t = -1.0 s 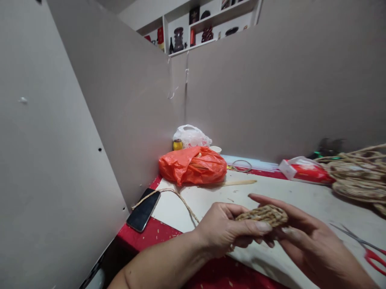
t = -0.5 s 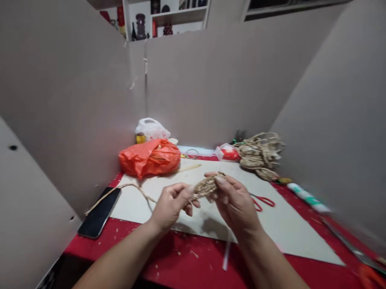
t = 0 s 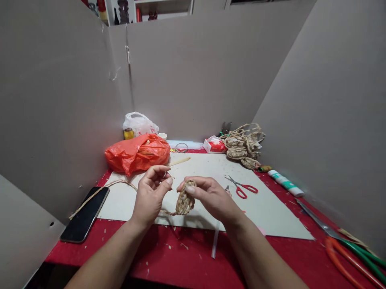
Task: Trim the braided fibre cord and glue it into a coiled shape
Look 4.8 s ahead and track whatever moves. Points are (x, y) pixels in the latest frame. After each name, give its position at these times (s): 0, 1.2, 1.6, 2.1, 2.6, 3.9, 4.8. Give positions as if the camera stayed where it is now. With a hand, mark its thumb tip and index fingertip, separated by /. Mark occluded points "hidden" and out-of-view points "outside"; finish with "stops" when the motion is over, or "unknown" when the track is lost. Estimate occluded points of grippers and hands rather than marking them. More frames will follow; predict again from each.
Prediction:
coiled braided fibre cord: (186, 198) (179, 191) (179, 189) (176, 187) (179, 180) (174, 180) (152, 164)
left hand: (174, 179)/(170, 172) (175, 181)/(172, 175) (172, 177)/(169, 180) (168, 175)/(168, 182) (178, 182)/(175, 181) (178, 179)/(176, 174) (154, 163)/(150, 162)
right hand: (184, 188)/(179, 192) (177, 201)/(177, 196) (178, 202)/(175, 187) (177, 197)/(170, 181) (179, 189)/(180, 179) (177, 191)/(177, 170) (173, 190)/(172, 167)

